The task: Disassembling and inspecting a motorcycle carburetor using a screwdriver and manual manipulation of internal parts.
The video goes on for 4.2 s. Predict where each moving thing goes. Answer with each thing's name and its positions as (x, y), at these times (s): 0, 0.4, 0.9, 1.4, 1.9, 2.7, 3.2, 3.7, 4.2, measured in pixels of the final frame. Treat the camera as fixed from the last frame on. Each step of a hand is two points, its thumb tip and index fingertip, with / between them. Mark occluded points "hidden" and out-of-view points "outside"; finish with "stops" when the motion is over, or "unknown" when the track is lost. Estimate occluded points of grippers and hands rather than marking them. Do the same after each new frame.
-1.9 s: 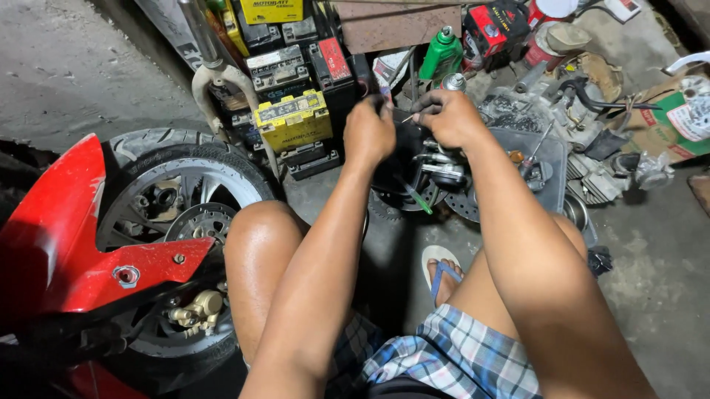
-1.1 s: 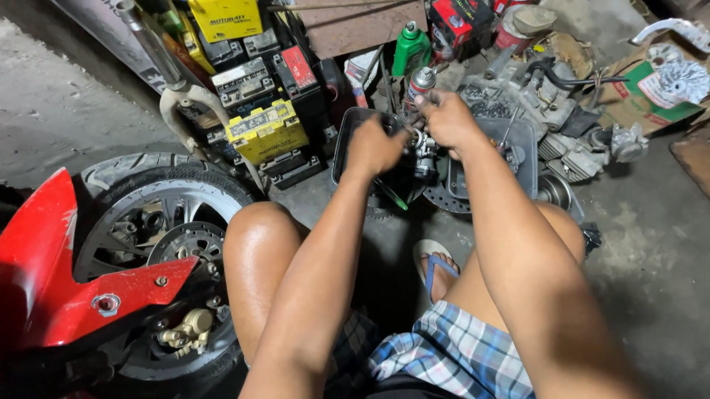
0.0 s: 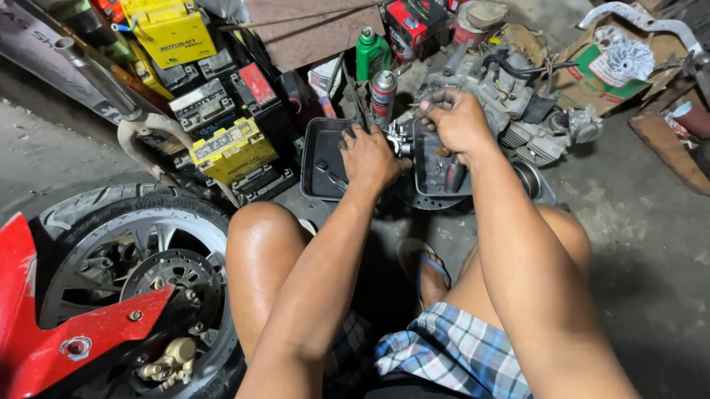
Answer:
metal carburetor with black cap: (397, 141) (398, 138) (387, 109) (412, 82) (386, 88) (379, 80) (350, 81) (336, 62) (323, 64)
small brass needle screw: (418, 109) (429, 100) (421, 93) (426, 57) (396, 67) (430, 67) (403, 69) (408, 43) (380, 67)
left hand: (411, 166)/(370, 129) (409, 160)/(372, 130) (396, 121)/(362, 108) (409, 91)/(370, 75) (398, 105)/(378, 93) (384, 73)/(391, 90) (336, 73)/(383, 84) (325, 65)/(368, 63) (315, 77)/(354, 63)
right hand: (420, 105)/(421, 102) (436, 97)/(434, 96) (433, 87)/(434, 76) (432, 57)/(432, 46) (406, 63)/(403, 51) (446, 62)/(443, 51) (418, 57)/(416, 47) (428, 41)/(429, 33) (390, 66)/(392, 55)

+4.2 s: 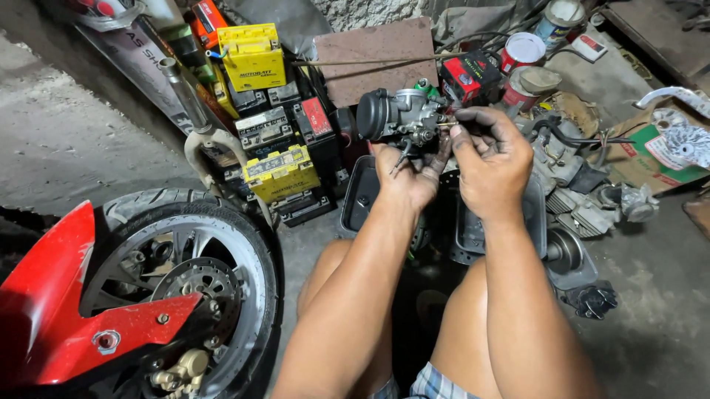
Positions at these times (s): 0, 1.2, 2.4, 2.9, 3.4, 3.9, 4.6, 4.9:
metal carburetor with black cap: (399, 117) (400, 112) (406, 114) (431, 117) (439, 121) (436, 139) (449, 145) (444, 147)
left hand: (377, 122)/(416, 115) (382, 118)/(418, 116) (392, 119)/(430, 115) (404, 123)/(434, 138) (441, 121)/(397, 125) (451, 130)/(428, 141) (472, 144)/(435, 154) (466, 146)/(416, 154)
right hand: (457, 125)/(462, 115) (458, 128)/(462, 119) (439, 146)/(488, 74) (428, 145)/(457, 93) (440, 149)/(466, 103) (505, 135)/(509, 129) (518, 183)/(534, 189) (508, 192)/(521, 192)

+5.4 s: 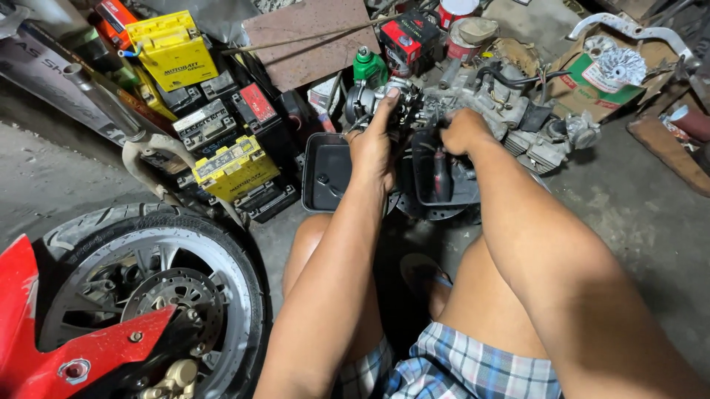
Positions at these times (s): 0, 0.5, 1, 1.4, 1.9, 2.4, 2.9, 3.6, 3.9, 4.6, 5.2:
metal carburetor with black cap: (384, 107) (383, 108) (373, 105) (370, 101) (367, 104) (370, 103) (374, 103) (372, 104) (372, 104) (371, 101) (358, 102)
black and red screwdriver: (439, 168) (426, 163) (424, 165) (422, 161) (423, 164) (424, 157) (423, 162) (423, 165) (424, 159) (438, 97) (420, 102)
left hand: (399, 92)/(367, 116) (396, 90)/(362, 116) (385, 83)/(354, 107) (383, 81)/(352, 106) (380, 85)/(351, 111) (378, 84)/(353, 110) (382, 86)/(344, 104) (378, 89)/(350, 112) (375, 86)/(347, 112) (355, 85)/(366, 96) (343, 90)/(337, 137)
right hand: (439, 132)/(447, 134) (434, 135)/(428, 121) (428, 135)/(421, 126) (427, 133)/(422, 120) (427, 135)/(422, 122) (429, 129)/(431, 112) (423, 133)/(426, 113) (421, 139)/(422, 112) (426, 133)/(427, 108) (456, 70)/(484, 41) (433, 74)/(446, 63)

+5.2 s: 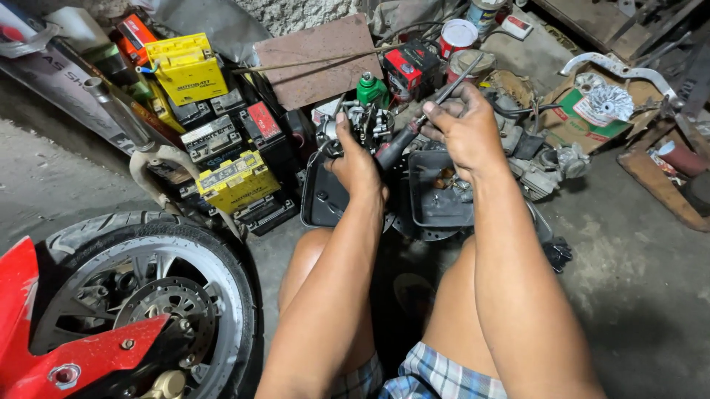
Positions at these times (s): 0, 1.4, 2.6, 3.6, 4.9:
metal carburetor with black cap: (357, 125) (327, 121) (323, 121) (308, 107) (311, 113)
black and red screwdriver: (415, 129) (393, 123) (384, 122) (406, 92) (417, 107)
left hand: (343, 114)/(336, 156) (330, 103)/(307, 146) (322, 111)/(309, 145) (302, 98)/(294, 119) (322, 101)/(287, 116)
right hand: (428, 104)/(440, 93) (458, 72)/(453, 88) (368, 147)/(376, 124) (421, 111)/(430, 89) (434, 88)/(454, 73)

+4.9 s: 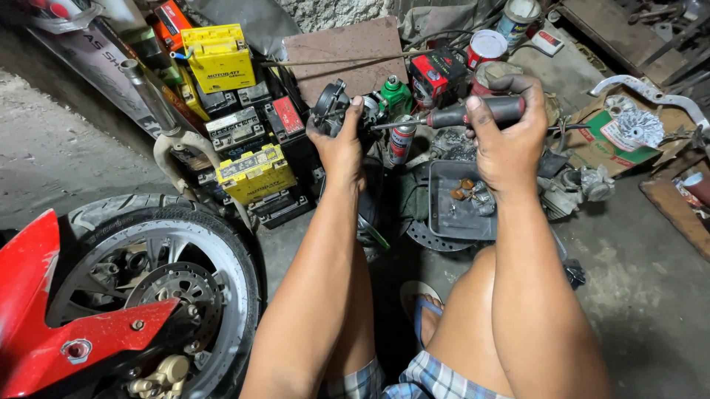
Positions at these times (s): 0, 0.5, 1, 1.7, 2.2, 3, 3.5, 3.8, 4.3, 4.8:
left hand: (355, 102)/(315, 113) (361, 104)/(321, 106) (383, 112)/(322, 111) (380, 109)/(325, 111) (380, 110)/(322, 112) (384, 111)/(325, 111) (381, 110)/(325, 112) (378, 112)/(323, 110) (377, 117)/(318, 111) (381, 117)/(322, 106)
right hand: (473, 98)/(495, 85) (471, 101)/(493, 84) (462, 91)/(496, 59) (460, 100)/(474, 81) (458, 82)/(485, 93) (460, 90)/(482, 88) (467, 101)/(476, 78) (463, 106)/(473, 102) (459, 114)/(471, 95) (469, 108)/(478, 102)

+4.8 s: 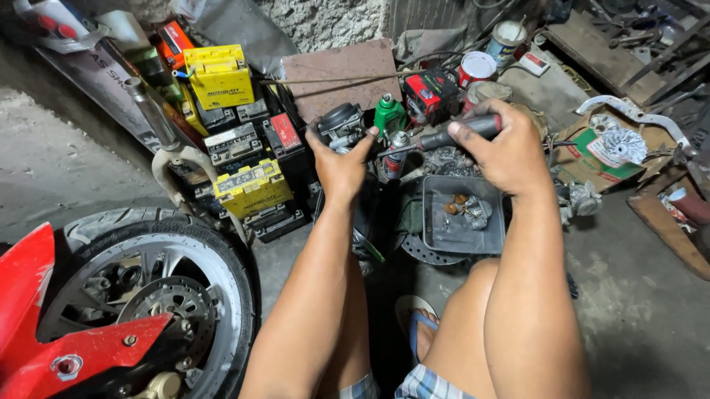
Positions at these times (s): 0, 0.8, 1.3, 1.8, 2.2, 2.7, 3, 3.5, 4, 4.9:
right hand: (459, 127)/(468, 122) (453, 127)/(463, 115) (459, 120)/(473, 129) (456, 131)/(466, 116) (456, 136)/(465, 130) (462, 126)/(469, 137) (456, 111)/(485, 141) (456, 122)/(473, 118) (464, 117)/(476, 135) (456, 123)/(468, 129)

